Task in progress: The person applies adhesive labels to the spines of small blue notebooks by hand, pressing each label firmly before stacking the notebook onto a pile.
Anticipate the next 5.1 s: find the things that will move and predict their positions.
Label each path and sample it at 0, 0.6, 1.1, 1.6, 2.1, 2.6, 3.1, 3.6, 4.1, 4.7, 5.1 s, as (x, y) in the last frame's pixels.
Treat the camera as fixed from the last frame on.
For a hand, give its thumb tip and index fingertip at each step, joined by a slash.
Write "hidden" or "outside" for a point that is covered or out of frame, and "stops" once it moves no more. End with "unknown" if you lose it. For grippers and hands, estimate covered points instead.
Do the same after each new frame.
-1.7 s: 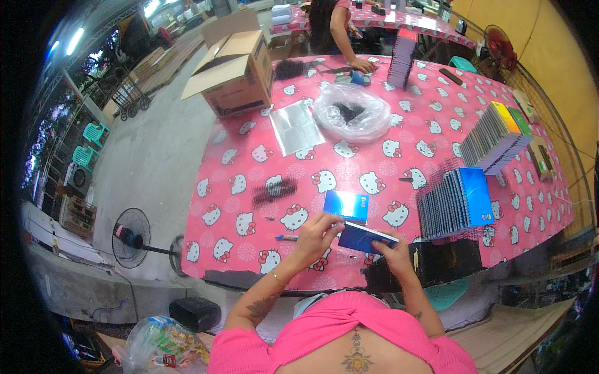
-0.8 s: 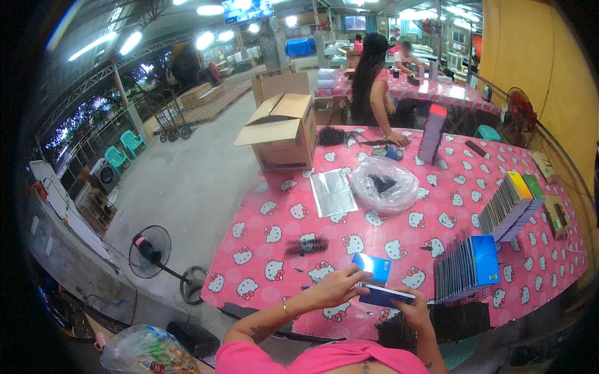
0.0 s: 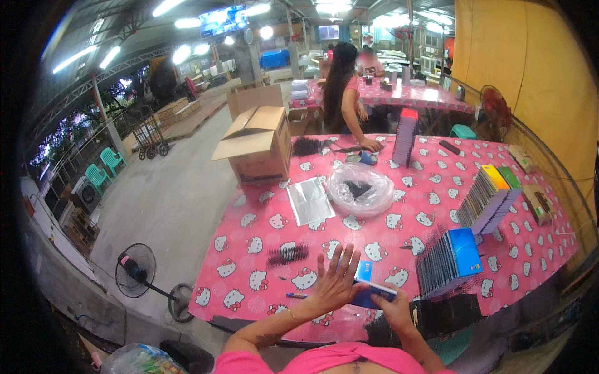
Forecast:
small blue notebook: (373, 295) (369, 289) (375, 290) (376, 289) (374, 294) (364, 304) (357, 301) (357, 302) (356, 303) (364, 304) (365, 301)
left hand: (365, 287)/(355, 253) (358, 281)/(359, 274) (369, 292)/(358, 257) (374, 303)/(368, 270) (366, 289)/(367, 281) (353, 304)/(356, 296) (355, 305)/(356, 295) (354, 305)/(355, 297) (352, 305)/(354, 296) (360, 302)/(358, 297) (368, 309)/(365, 284)
right hand: (373, 297)/(374, 287) (371, 294)/(372, 283) (371, 291)/(374, 280) (374, 289)/(375, 280) (372, 297)/(370, 286) (366, 311)/(363, 304) (362, 304)/(362, 296) (363, 305)/(361, 298) (365, 307)/(363, 297) (365, 309)/(364, 303) (366, 304)/(363, 302)

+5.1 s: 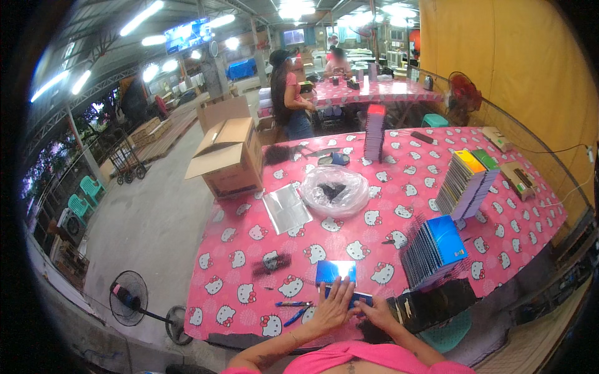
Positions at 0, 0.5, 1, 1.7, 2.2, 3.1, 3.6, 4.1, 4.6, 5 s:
small blue notebook: (355, 300) (355, 295) (350, 287) (360, 297) (360, 301) (357, 304) (356, 304) (358, 302) stops
blue-handled pliers: (298, 312) (298, 312) (298, 312) (298, 312) (298, 312) (298, 312) (298, 312) (298, 312) (303, 308) (344, 310)
left hand: (359, 308)/(352, 284) (364, 304)/(352, 275) (369, 310)/(363, 281) (363, 295)/(364, 287) (363, 286)/(367, 279) (356, 304)/(357, 296) (355, 305)/(357, 299) (358, 304)/(357, 297) (305, 311)/(301, 298) (336, 309)/(345, 311)
right hand: (357, 304)/(354, 302) (353, 300)/(352, 300) (359, 291)/(358, 287) (355, 300)/(353, 297) (366, 294)/(363, 279) (359, 304)/(361, 296) (359, 306)/(361, 298) (362, 302)/(362, 297) (361, 298)/(363, 292) (359, 298)/(363, 293)

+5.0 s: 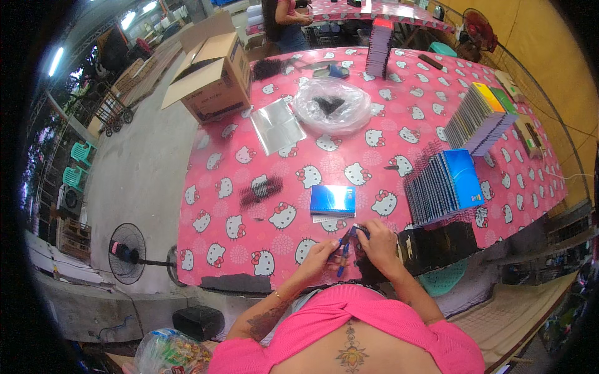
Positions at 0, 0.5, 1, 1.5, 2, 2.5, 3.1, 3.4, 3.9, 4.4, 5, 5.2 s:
small blue notebook: (360, 234) (360, 233) (363, 234) (471, 160) (459, 167) (462, 167) (465, 176) stops
small blue notebook: (333, 199) (333, 199) (333, 199) (333, 199) (333, 199) (334, 200) (353, 229) (350, 232) (351, 236) (351, 236) (350, 236) (354, 233)
blue-handled pliers: (343, 248) (345, 245) (318, 238) hidden hidden hidden hidden hidden (305, 251) stops
left hand: (333, 243)/(343, 246) (338, 236)/(347, 244) (323, 242)/(322, 229) (334, 235)/(332, 219) (327, 233)/(324, 217) (327, 215)/(331, 204) (341, 234)/(350, 222) (326, 204)/(331, 194) (338, 238)/(341, 220) (295, 203)/(289, 189) (270, 194)/(267, 189) (278, 193)/(276, 186)
right hand: (359, 231)/(362, 226) (358, 231)/(362, 225) (367, 235)/(370, 225) (485, 170)/(489, 158) (454, 180)/(467, 164) (446, 186)/(455, 174) (359, 235)/(366, 219) (361, 236)/(364, 229) (354, 237)/(356, 229) (357, 236)/(355, 230) stops

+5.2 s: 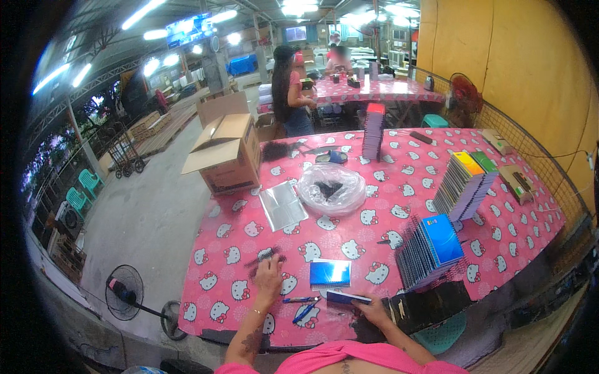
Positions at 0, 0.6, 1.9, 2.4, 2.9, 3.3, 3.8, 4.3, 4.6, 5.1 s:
small blue notebook: (348, 300) (350, 288) (347, 294) (351, 288) (352, 289) (354, 286) (352, 283) (355, 292) (355, 285) (344, 283)
black spiral binding coil: (269, 257) (314, 282) (320, 284) (322, 278) (324, 272) (326, 267) (335, 274) (345, 276) (352, 278) (342, 273)
left hand: (279, 265)/(277, 259) (320, 282)/(319, 274) (328, 290)/(326, 282) (339, 293)/(331, 267) (340, 293)/(333, 266) (346, 304)/(339, 273) (351, 296)/(343, 264) (357, 284)/(345, 250) (359, 290)/(349, 256) (365, 310)/(362, 275)
right hand: (353, 303)/(351, 298) (356, 289)/(358, 279) (355, 296)/(354, 288) (355, 291)/(355, 282) (355, 291)/(356, 282) (357, 289)/(359, 279) (351, 287)/(351, 279) (346, 294)/(344, 285) (352, 289)/(351, 279) (355, 288)/(354, 276)

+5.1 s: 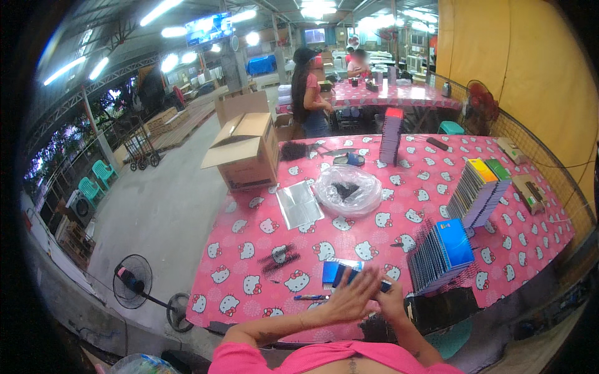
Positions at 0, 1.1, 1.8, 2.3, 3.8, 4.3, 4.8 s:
small blue notebook: (360, 280) (357, 300) (356, 301) (358, 297) (381, 283) (454, 238) (456, 242)
blue-handled pliers: (312, 309) (312, 309) (320, 304) (325, 300) hidden hidden (314, 310)
left hand: (379, 308)/(379, 274) (352, 299)/(354, 293) (351, 296)/(354, 290) (323, 308)/(323, 293) (368, 286)/(374, 271) (455, 256)/(452, 237) (346, 289)/(350, 280)
right hand: (370, 287)/(370, 275) (363, 303)/(365, 296) (358, 297)/(360, 292) (361, 294)/(363, 289) (388, 285)/(391, 266) (470, 249)/(473, 236) (467, 249)/(472, 236)

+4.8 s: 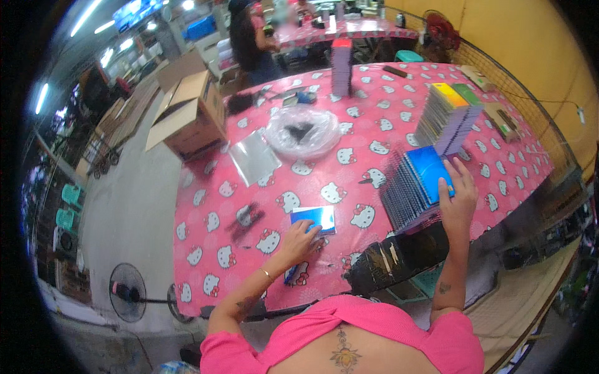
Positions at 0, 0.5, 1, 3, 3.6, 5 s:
small blue notebook: (314, 220) (316, 220) (347, 248) (336, 236) (337, 242) (339, 241)
left hand: (318, 240)/(320, 230) (311, 237)/(315, 226) (334, 254)/(341, 241) (307, 232)/(305, 220) (309, 236)/(310, 225) (333, 244)/(317, 212)
right hand: (444, 181)/(447, 166) (346, 238)/(343, 226) (344, 250)/(350, 237) (347, 240)/(346, 227) (347, 245)/(345, 233) (342, 244)/(341, 231)

